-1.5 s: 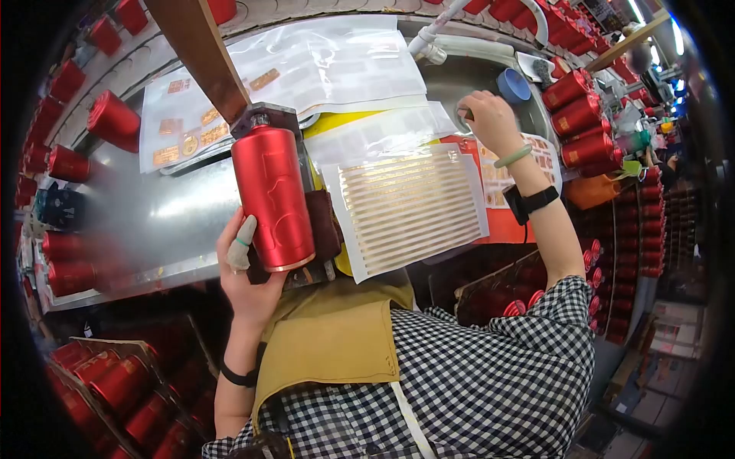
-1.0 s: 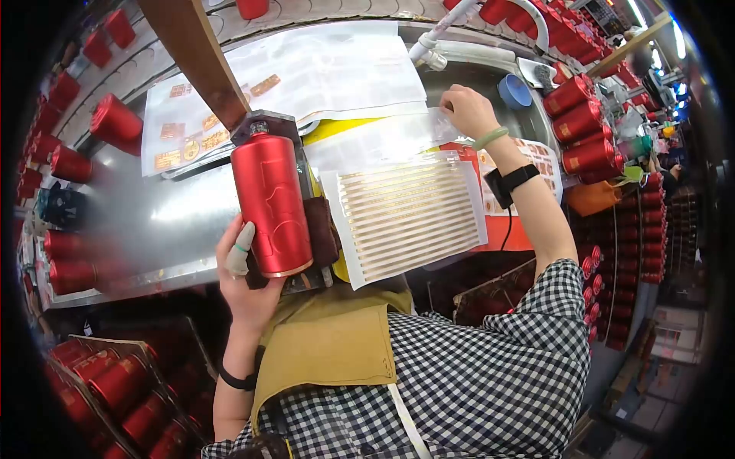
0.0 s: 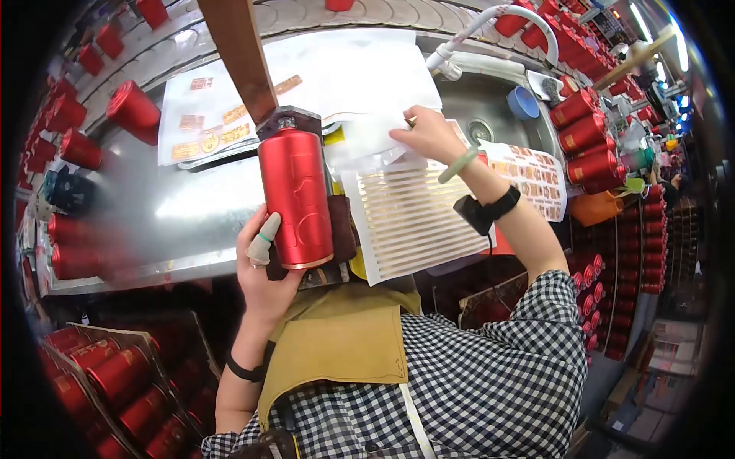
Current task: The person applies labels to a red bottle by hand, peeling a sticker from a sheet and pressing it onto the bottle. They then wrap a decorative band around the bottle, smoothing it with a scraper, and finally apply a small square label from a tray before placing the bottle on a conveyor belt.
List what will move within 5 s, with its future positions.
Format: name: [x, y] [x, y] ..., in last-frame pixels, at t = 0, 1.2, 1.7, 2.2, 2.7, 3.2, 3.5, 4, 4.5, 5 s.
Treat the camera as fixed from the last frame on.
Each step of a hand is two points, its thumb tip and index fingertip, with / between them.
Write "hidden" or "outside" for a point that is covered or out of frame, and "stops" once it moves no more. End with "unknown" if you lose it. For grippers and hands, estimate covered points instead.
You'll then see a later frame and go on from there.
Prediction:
red bottle: [295, 197] [279, 199] [283, 196] [283, 195] [285, 195] [293, 194] [283, 196] [290, 193] [287, 190] [286, 188]
translucent white cover sheet: [365, 141] [336, 148] [336, 148] [336, 148] [336, 148] [336, 148] hidden hidden hidden hidden
gold Chinese character decal: hidden hidden hidden [487, 142] [459, 111] [377, 135] [285, 186] [289, 179] [286, 172] [286, 171]
small dark scraper: hidden hidden [529, 140] [511, 138] [483, 135] [437, 132] [331, 156] [324, 138] [322, 131] [322, 131]
left hand: [302, 254]/[276, 214] [275, 255]/[245, 213] [285, 252]/[252, 206] [293, 255]/[254, 206] [298, 256]/[254, 203] [311, 256]/[262, 194] [305, 239]/[249, 157] [296, 195]/[264, 152] [295, 187]/[263, 149] [291, 189]/[260, 149]
right hand: [392, 130]/[405, 119] [463, 104]/[461, 101] [516, 125]/[508, 120] [481, 151]/[480, 136] [468, 119]/[471, 116] [392, 130]/[393, 121] [286, 167]/[292, 158] [286, 146]/[292, 141] [281, 138]/[288, 134] [283, 138]/[289, 135]

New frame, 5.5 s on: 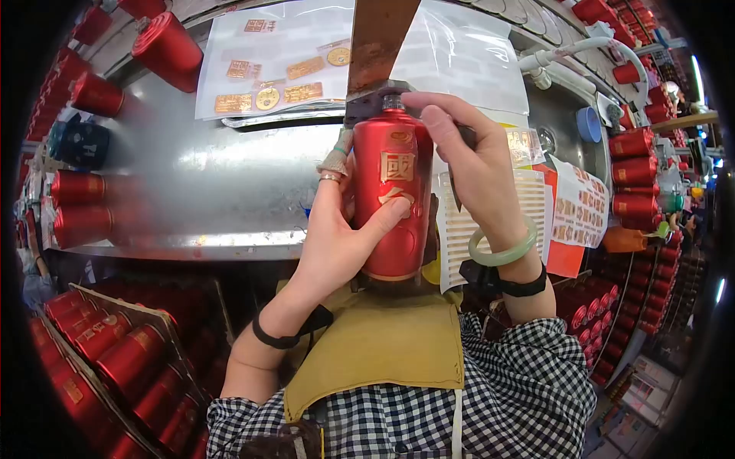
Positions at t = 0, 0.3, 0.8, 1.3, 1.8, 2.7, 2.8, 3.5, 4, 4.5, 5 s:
small dark scraper: [464, 140] [457, 168] [458, 166] [456, 166] [456, 165] [457, 163] [457, 163] [449, 136] [457, 158] [446, 105] [388, 143]
left hand: [405, 200]/[357, 135] [385, 158]/[359, 116] [375, 147]/[360, 115] [380, 149]/[359, 114] [386, 156]/[359, 116] [385, 148]/[362, 112] [384, 147]/[361, 111] [401, 171]/[360, 114] [385, 147]/[369, 108] [339, 128]/[363, 108] [316, 134]/[348, 123]
right hand: [418, 122]/[409, 111] [418, 148]/[420, 119] [416, 150]/[420, 119] [405, 165]/[419, 122] [403, 164]/[420, 115] [408, 160]/[418, 117] [406, 159]/[417, 116] [398, 132]/[406, 114] [403, 157]/[413, 116] [458, 116]/[449, 79] [423, 127]/[397, 110]

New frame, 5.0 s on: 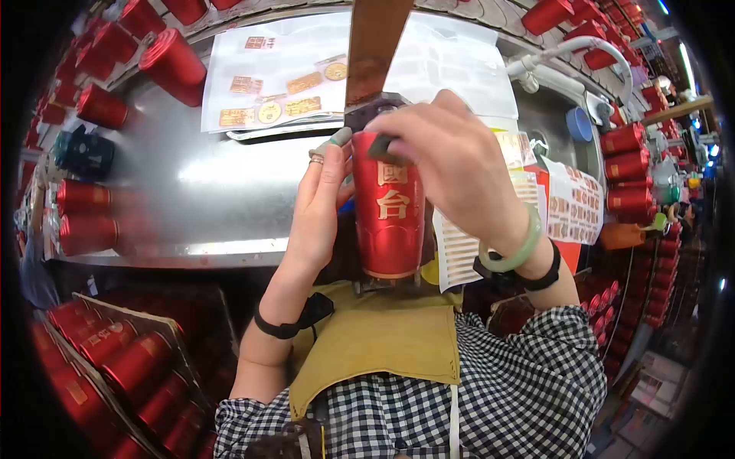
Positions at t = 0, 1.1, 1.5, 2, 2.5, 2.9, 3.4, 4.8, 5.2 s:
red bottle: [389, 203] [401, 195] [401, 195] [410, 192] [401, 194] [400, 193] [400, 197] [402, 207] [402, 207]
gold Chinese character decal: [393, 184] [401, 173] [401, 173] [411, 170] [400, 162] [401, 173] [405, 173] [408, 181] [408, 181]
small dark scraper: [386, 148] [455, 178] [456, 187] [465, 168] [387, 213] [415, 251] [411, 117] [395, 177] [417, 144]
left hand: [322, 143]/[349, 134] [386, 166]/[369, 131] [391, 183]/[366, 136] [378, 162]/[380, 134] [323, 153]/[361, 142] [327, 155]/[365, 148] [322, 158]/[358, 141] [248, 150]/[311, 129] [290, 155]/[339, 138]
right hand: [416, 132]/[393, 118] [421, 172]/[426, 136] [420, 199]/[429, 140] [456, 163]/[458, 116] [428, 214]/[408, 205] [440, 245]/[431, 242] [437, 123]/[428, 106] [421, 192]/[402, 186] [453, 161]/[437, 161]

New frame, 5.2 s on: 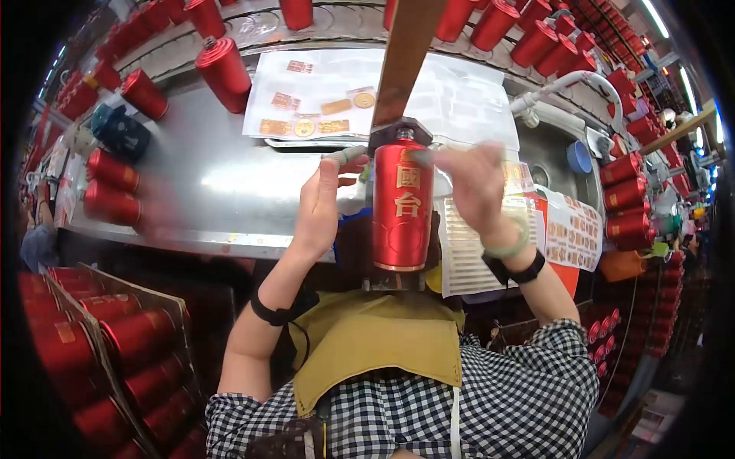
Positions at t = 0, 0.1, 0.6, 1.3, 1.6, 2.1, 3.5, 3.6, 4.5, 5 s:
small dark scraper: [418, 158] [400, 259] [469, 177] [441, 197] [418, 213] [454, 241] [456, 243] [456, 246] [467, 256] [466, 250]
gold band decal with medallion: [363, 99] [363, 99] [362, 100] [349, 120] [382, 192] [396, 227] [416, 257] [411, 258] [410, 259] [407, 254]
left hand: [320, 156]/[357, 153] [318, 152]/[330, 142] [334, 114]/[334, 103] [336, 114]/[325, 92] [369, 214]/[345, 148] [358, 191]/[372, 176] [395, 244]/[402, 212] [390, 246]/[399, 213] [389, 252]/[392, 225] [387, 243]/[384, 230]
right hand: [447, 174]/[432, 171] [427, 244]/[412, 250] [476, 172]/[469, 151] [397, 184]/[383, 175] [388, 147]/[374, 161] [410, 231]/[394, 233] [420, 268]/[427, 261] [420, 276]/[425, 264] [438, 277]/[426, 259] [435, 265]/[434, 260]

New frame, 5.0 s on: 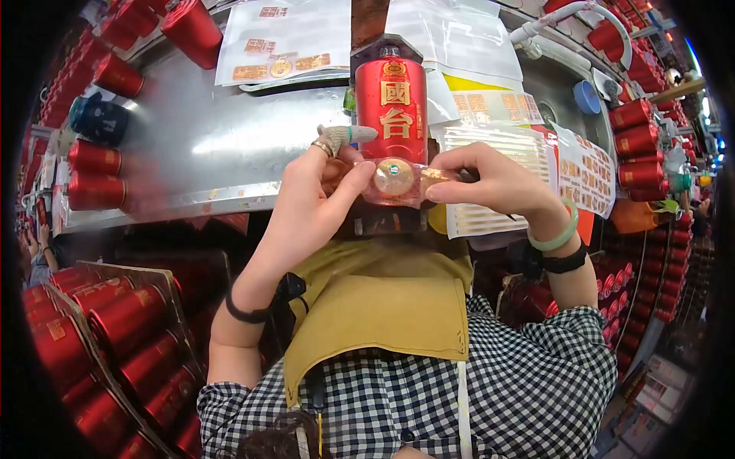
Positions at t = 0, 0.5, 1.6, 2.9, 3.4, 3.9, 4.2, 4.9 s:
gold Chinese character decal: [395, 101] [395, 101] [395, 101] [395, 101] [395, 101] [395, 101] [395, 101] [427, 102]
small dark scraper: [467, 176] [467, 161] [459, 161] [462, 159] [464, 159] [465, 158] [472, 125] [459, 173]
gold band decal with medallion: [393, 177] [395, 164] [403, 164] [402, 163] [402, 163] [401, 164] [400, 164] [411, 162]
left hand: [368, 168]/[364, 154] [372, 165]/[359, 130] [364, 156]/[354, 131] [367, 155]/[357, 117] [368, 153]/[357, 115] [369, 156]/[358, 118] [363, 155]/[350, 119] [372, 156]/[359, 119]
right hand: [430, 194]/[429, 190] [431, 180]/[439, 161] [429, 161]/[427, 165] [431, 159]/[427, 163] [432, 161]/[428, 163] [432, 160]/[430, 159] [476, 118]/[463, 104] [416, 211]/[433, 118]

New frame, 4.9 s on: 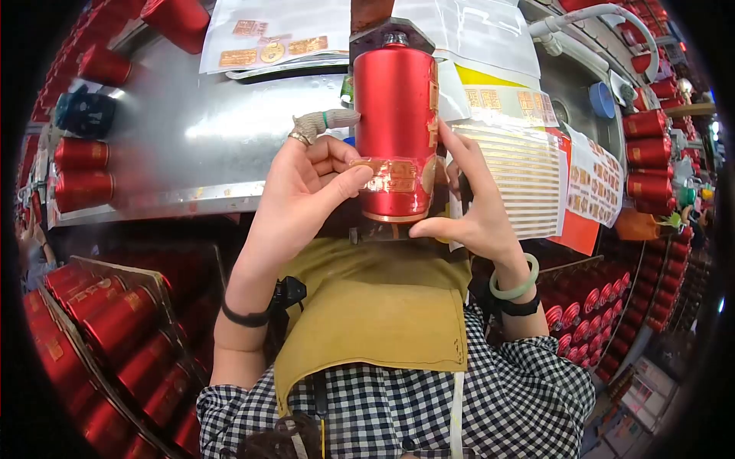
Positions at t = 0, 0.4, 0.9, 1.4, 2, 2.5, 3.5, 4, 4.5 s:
gold Chinese character decal: [433, 100] [431, 101] [431, 101] [432, 101] [433, 101] [435, 101] [397, 98] stops
small dark scraper: [464, 189] [463, 184] [463, 183] [457, 174] [456, 173] [455, 174] [473, 179] [461, 187] [464, 187]
gold band decal with medallion: [411, 176] [410, 175] [411, 175] [404, 176] [403, 176] stops
left hand: [365, 169]/[353, 120] [360, 173]/[349, 139] [364, 174]/[349, 137] [358, 171]/[344, 119] [356, 169]/[343, 117] [380, 203]/[331, 130] [386, 210]/[353, 129] [368, 177]/[352, 116] [377, 192]/[351, 120]
right hand: [413, 227]/[440, 122] [419, 192]/[434, 124] [417, 191]/[434, 122] [409, 170]/[430, 123] [409, 170]/[430, 122] [410, 171]/[431, 124] [434, 180]/[444, 136] [412, 203]/[434, 138] [418, 201]/[435, 137]

